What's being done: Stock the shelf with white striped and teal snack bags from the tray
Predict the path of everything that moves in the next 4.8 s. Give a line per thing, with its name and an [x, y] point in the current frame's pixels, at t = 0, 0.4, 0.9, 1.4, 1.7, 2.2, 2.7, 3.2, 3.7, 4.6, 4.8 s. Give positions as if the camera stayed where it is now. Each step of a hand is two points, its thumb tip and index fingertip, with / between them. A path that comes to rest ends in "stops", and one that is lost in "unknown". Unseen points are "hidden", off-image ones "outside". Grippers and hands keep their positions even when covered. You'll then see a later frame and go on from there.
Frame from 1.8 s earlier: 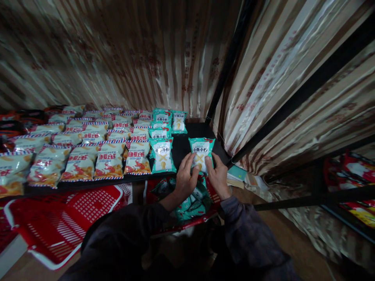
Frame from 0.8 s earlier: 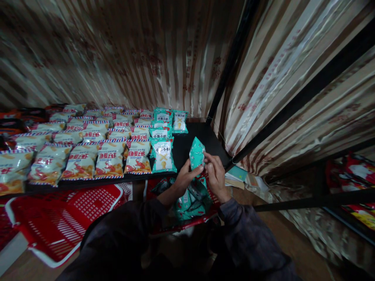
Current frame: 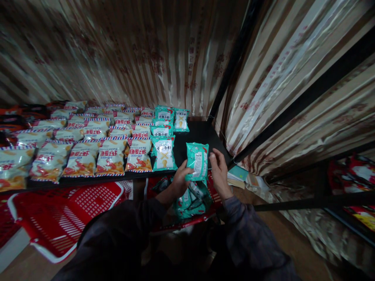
teal snack bag: [197, 162] [197, 166] [194, 168] [200, 166] [198, 164] [193, 158] [191, 158] [190, 157] [194, 153] [204, 150] [204, 150]
left hand: [196, 171]/[197, 163] [196, 162]/[196, 159] [190, 154]/[189, 163] [200, 164]/[199, 163] [197, 162]/[196, 161] [193, 157]/[191, 158] [191, 156]/[188, 158] [192, 157]/[189, 157] [190, 156]/[190, 151] [195, 162]/[198, 153] [196, 165]/[199, 154]
right hand: [212, 155]/[209, 151] [204, 157]/[201, 161] [200, 160]/[198, 162] [207, 156]/[204, 163] [207, 155]/[202, 161] [198, 173]/[197, 164] [196, 172]/[200, 152] [200, 170]/[196, 154] [196, 171]/[199, 152] [205, 162]/[205, 153] [207, 159]/[205, 153]

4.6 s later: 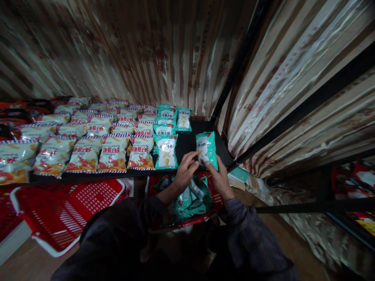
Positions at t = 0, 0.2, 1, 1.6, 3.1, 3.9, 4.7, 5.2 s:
teal snack bag: [207, 150] [206, 150] [201, 150] [198, 147] [187, 126] [183, 124] stops
left hand: [198, 162]/[201, 153] [198, 164]/[201, 154] [192, 163]/[197, 153] [189, 163]/[192, 151] [189, 141]/[185, 131] [187, 134]/[184, 130] stops
right hand: [207, 162]/[207, 153] [210, 159]/[207, 153] [207, 158]/[205, 154] [202, 154]/[202, 148] [191, 133]/[191, 129] [188, 132]/[188, 129] [187, 135]/[187, 131] [187, 134]/[188, 127]

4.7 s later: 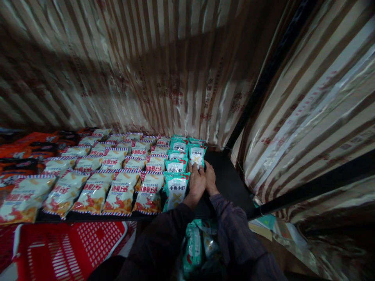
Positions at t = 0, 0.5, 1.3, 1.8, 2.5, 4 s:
left hand: [201, 167]/[198, 163] [200, 168]/[197, 164] [200, 168]/[196, 164] [204, 178]/[203, 170] [207, 244]/[212, 241] [194, 246]/[198, 235]
right hand: [200, 167]/[200, 162] [200, 167]/[201, 159] [201, 167]/[204, 159] [203, 174]/[204, 165] [207, 242]/[196, 228] [214, 250]/[207, 230]

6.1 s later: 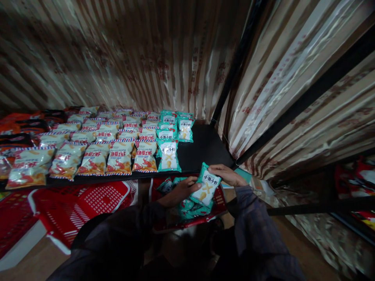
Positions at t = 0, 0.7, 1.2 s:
teal snack bag: [206, 186] [206, 180] [204, 178]
left hand: [203, 186]/[204, 182] [207, 179]/[204, 182] [206, 178]/[203, 180]
right hand: [208, 170]/[208, 175] [204, 164]/[205, 170] [203, 161]/[204, 167]

